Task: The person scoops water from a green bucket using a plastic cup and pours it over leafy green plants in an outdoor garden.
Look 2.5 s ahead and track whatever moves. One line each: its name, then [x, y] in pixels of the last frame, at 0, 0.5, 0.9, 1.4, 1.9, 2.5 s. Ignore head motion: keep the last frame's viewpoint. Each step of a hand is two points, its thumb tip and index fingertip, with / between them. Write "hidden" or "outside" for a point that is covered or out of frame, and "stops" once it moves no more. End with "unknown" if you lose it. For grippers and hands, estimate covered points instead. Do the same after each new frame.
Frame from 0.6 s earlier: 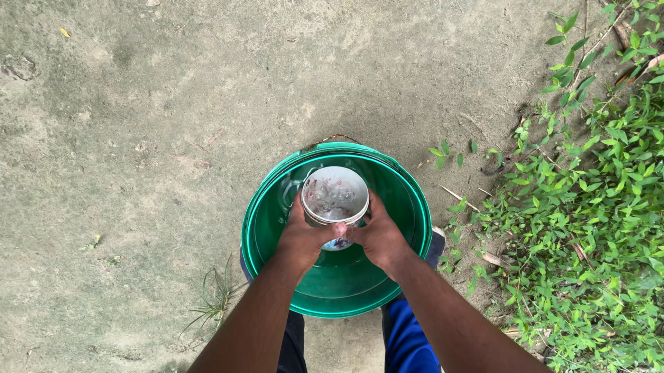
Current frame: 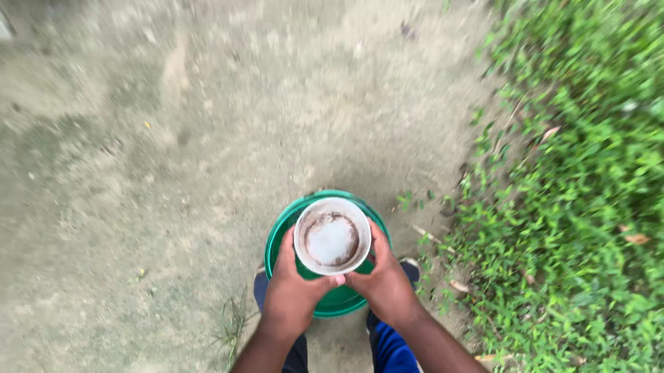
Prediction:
white plastic cup: [333, 238] [434, 102] hidden hidden hidden hidden
left hand: [343, 279]/[302, 224] [464, 315]/[262, 45] unknown
right hand: [338, 276]/[365, 219] [410, 303]/outside unknown

